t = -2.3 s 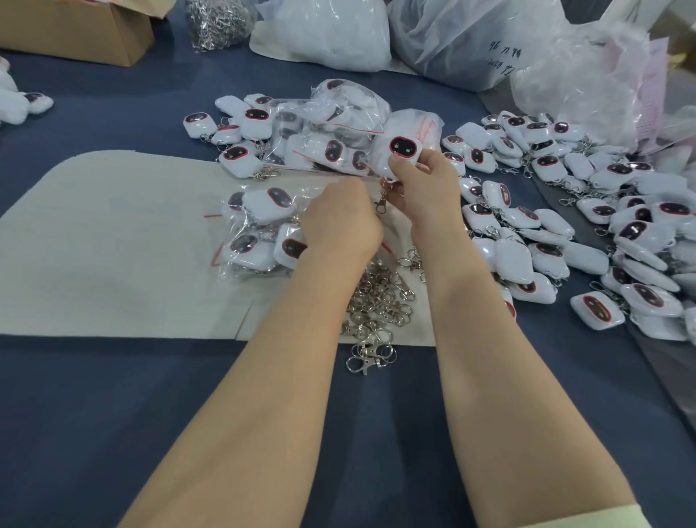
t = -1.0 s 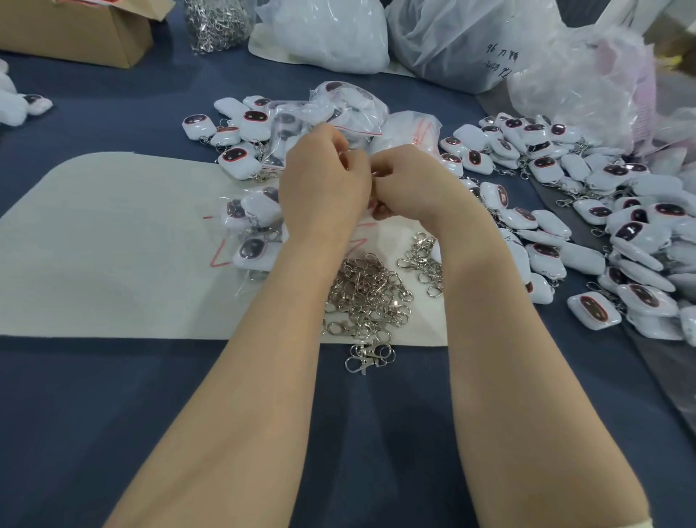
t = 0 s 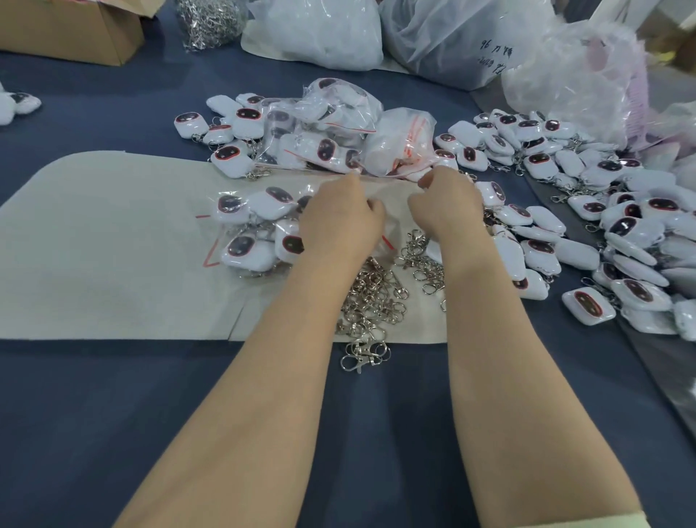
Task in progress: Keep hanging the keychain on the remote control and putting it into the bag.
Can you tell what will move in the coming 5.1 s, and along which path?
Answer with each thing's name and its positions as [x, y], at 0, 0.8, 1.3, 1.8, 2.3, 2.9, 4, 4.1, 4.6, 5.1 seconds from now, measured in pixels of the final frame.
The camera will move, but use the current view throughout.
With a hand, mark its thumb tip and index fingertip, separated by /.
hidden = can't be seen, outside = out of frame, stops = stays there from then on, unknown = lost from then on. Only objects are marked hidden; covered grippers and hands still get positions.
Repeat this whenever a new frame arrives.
white remote keychain: hidden [362, 167] [363, 169] [364, 165] [368, 156] [395, 141] hidden hidden hidden hidden
white remote keychain: [490, 194] [490, 194] [490, 194] [490, 194] [490, 194] [490, 194] [490, 194] [490, 194] [469, 170] [448, 147]
white remote keychain: [462, 185] [462, 185] [462, 185] [462, 185] [462, 185] [462, 185] [462, 185] [457, 183] [437, 175] hidden
left hand: [367, 191]/[353, 190] [354, 171]/[365, 180] [354, 167]/[364, 161] [346, 162]/[357, 150] [349, 152]/[359, 137] [363, 197]/[349, 176] [360, 163]/[360, 157] [371, 180]/[366, 175] [381, 186]/[381, 187] [380, 174]/[385, 177]
right hand: [425, 197]/[426, 181] [357, 187]/[357, 156] [367, 164]/[353, 161] [365, 174]/[355, 160] [365, 178]/[361, 160] [392, 157]/[393, 148] [372, 185]/[349, 181] [423, 164]/[410, 149] [429, 188]/[445, 173] [441, 147]/[447, 140]

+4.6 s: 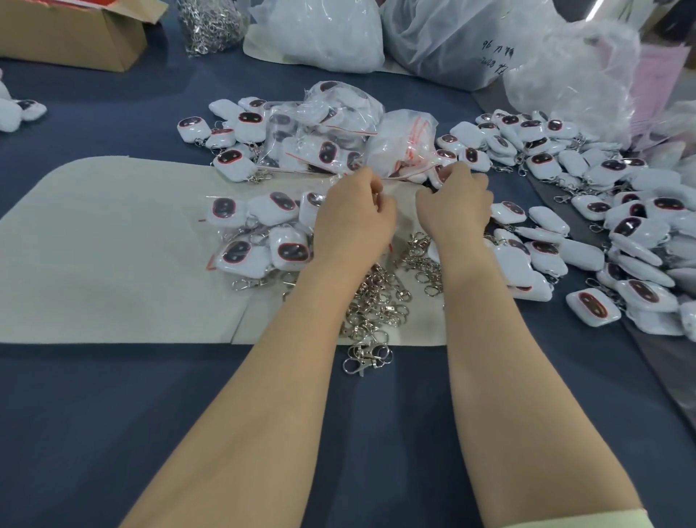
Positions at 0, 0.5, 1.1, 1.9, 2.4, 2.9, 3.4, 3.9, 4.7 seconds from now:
white remote keychain: [471, 172] [449, 149] [364, 166] [362, 164] [359, 155] [409, 142] [375, 153] hidden hidden
left hand: [383, 189]/[383, 189] [382, 176]/[386, 180] [356, 161]/[363, 163] [346, 155]/[361, 153] [337, 153]/[349, 152] [386, 204]/[340, 186] [354, 172]/[347, 188] [364, 151]/[361, 163] [377, 177]/[365, 185]
right hand: [430, 189]/[446, 174] [442, 148]/[448, 141] [377, 159]/[366, 159] [367, 161]/[358, 157] [360, 179]/[357, 160] [401, 157]/[407, 156] [369, 163]/[385, 149] [352, 179]/[343, 184] [445, 201]/[458, 181]

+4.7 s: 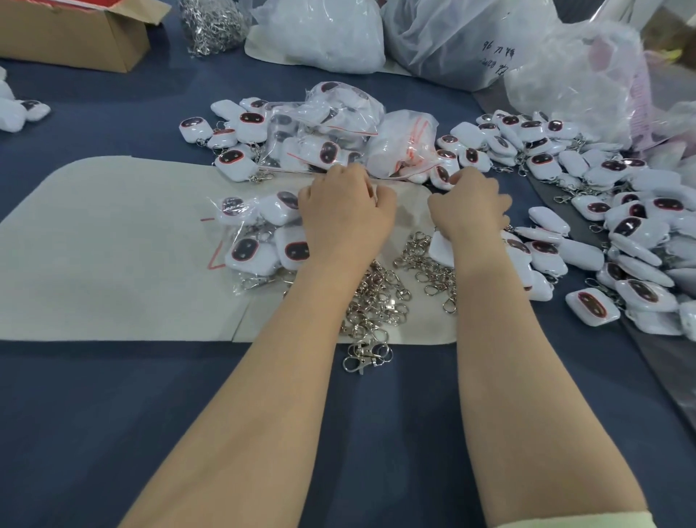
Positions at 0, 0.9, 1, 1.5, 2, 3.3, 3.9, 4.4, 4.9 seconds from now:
left hand: [377, 177]/[365, 185] [357, 147]/[363, 132] [358, 148]/[364, 133] [357, 152]/[357, 144] [350, 152]/[359, 134] [363, 168]/[357, 185] [355, 152]/[349, 166] [368, 169]/[360, 189] [368, 170]/[359, 201]
right hand: [445, 201]/[458, 182] [377, 169]/[375, 133] [379, 165]/[379, 127] [373, 163]/[364, 149] [378, 153]/[368, 155] [361, 165]/[382, 152] [343, 187]/[332, 184] [398, 174]/[386, 159] [436, 195]/[432, 177]

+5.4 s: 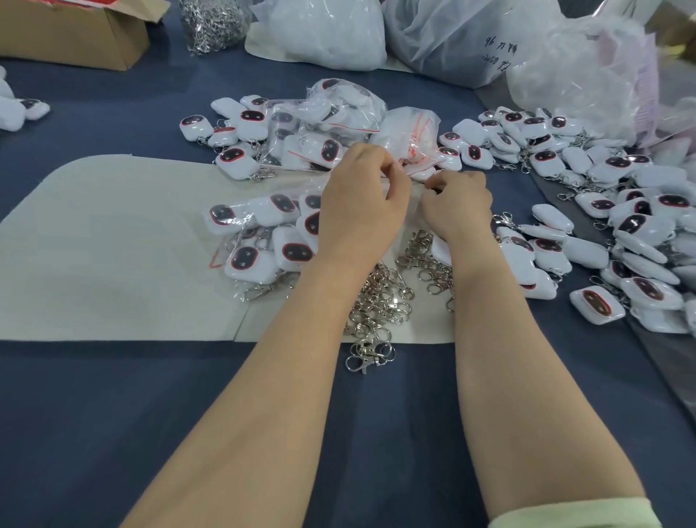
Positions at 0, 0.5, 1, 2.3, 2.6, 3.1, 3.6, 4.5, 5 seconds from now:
white remote keychain: [437, 181] [468, 165] [355, 138] [368, 149] [366, 145] [406, 142] hidden hidden hidden
clear zip bag of remote keychains: [287, 233] [285, 234] [279, 233] [280, 233] [279, 234] [279, 234] [272, 231] [284, 199] [362, 154]
left hand: [392, 162]/[393, 170] [388, 160]/[391, 164] [353, 130]/[364, 152] [353, 151]/[367, 140] [347, 147]/[357, 135] [378, 208]/[353, 192] [353, 146]/[353, 163] [325, 117]/[349, 110] [320, 98]/[343, 111]
right hand: [434, 190]/[427, 182] [471, 177]/[480, 157] [364, 151]/[350, 137] [368, 164]/[369, 143] [361, 163]/[371, 142] [406, 154]/[419, 149] [352, 171]/[349, 172] [353, 169]/[344, 172] [395, 104]/[375, 85]

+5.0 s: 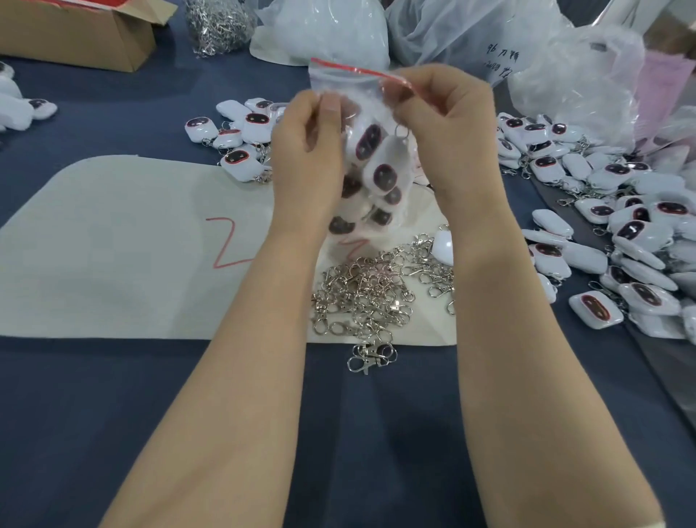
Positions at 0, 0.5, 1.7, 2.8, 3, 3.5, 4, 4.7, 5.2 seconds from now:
clear zip bag of remote keychains: [367, 158] [380, 167] [376, 184] [374, 192] [373, 193] [374, 194] [373, 199] [383, 197] [421, 112]
left hand: [326, 103]/[348, 115] [357, 123]/[365, 140] [352, 117]/[356, 120] [350, 125]/[351, 133] [341, 118]/[344, 127] [339, 128]/[343, 135] [341, 134]/[346, 141] [357, 133]/[362, 136] [382, 144]/[356, 154]
right hand: [399, 110]/[380, 91] [422, 141]/[388, 139] [367, 118]/[365, 118] [375, 131]/[371, 131] [411, 143]/[408, 143] [425, 147]/[414, 141] [401, 149]/[399, 154] [385, 128]/[391, 93] [491, 98]/[475, 109]

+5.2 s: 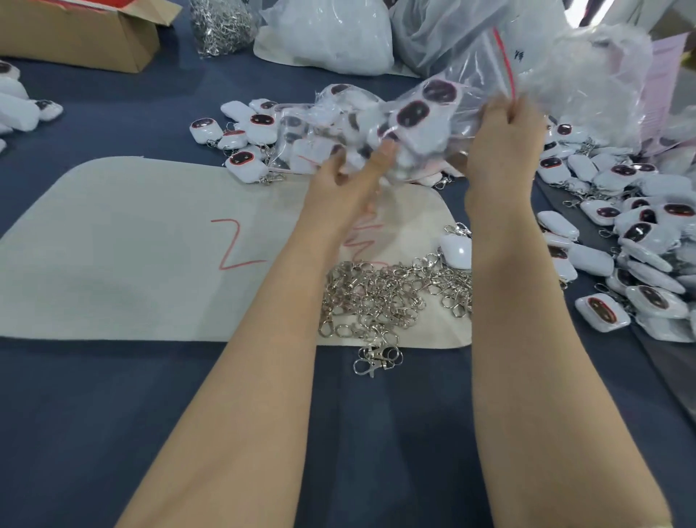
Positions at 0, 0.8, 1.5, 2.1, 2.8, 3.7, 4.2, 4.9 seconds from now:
clear zip bag of remote keychains: [427, 114] [357, 155] [317, 100] [306, 108] stops
bundle of empty zip bags: [416, 133] [416, 133] [416, 133] [406, 148] [406, 149] [390, 168] [386, 183] [350, 180]
left hand: [388, 146]/[361, 155] [294, 122]/[334, 136] [306, 153]/[318, 161] [325, 169]/[326, 165] [329, 174]/[338, 171] [373, 179]/[362, 171] [371, 184]/[364, 173] [278, 141]/[291, 143]
right hand: [498, 100]/[482, 111] [380, 148]/[364, 155] [334, 125]/[335, 127] [407, 179]/[400, 181] [412, 181]/[397, 187] [352, 227]/[349, 245] [389, 196]/[386, 196] [362, 185]/[353, 180]

